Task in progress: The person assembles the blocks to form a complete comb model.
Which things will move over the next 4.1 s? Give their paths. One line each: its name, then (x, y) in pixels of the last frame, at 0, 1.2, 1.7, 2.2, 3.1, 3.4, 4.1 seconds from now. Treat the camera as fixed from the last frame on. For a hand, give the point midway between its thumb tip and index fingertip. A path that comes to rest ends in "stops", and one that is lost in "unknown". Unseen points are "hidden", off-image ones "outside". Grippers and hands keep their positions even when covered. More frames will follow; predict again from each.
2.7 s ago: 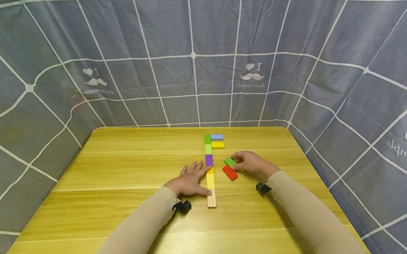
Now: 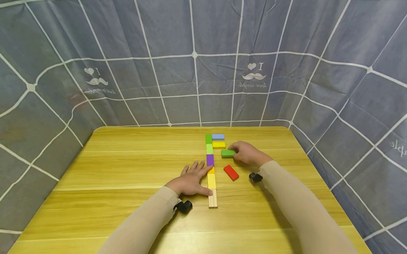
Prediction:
green wooden block: (228, 153) (221, 153) stops
right hand: (230, 154) (223, 153) stops

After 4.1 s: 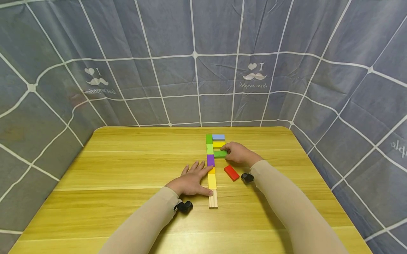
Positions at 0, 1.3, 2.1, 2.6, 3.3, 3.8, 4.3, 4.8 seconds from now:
right hand: (221, 154) (230, 166) (229, 172) (229, 173) (228, 174) (228, 173) (230, 173) (230, 170)

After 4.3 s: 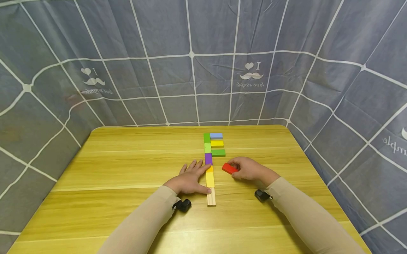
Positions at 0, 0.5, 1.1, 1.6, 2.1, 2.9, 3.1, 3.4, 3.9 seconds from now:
red wooden block: (230, 169) (229, 167) (224, 163) (222, 163) stops
right hand: (228, 171) (228, 168) (223, 164) (221, 164) (220, 164) (219, 164) (220, 165) (219, 165) (222, 161)

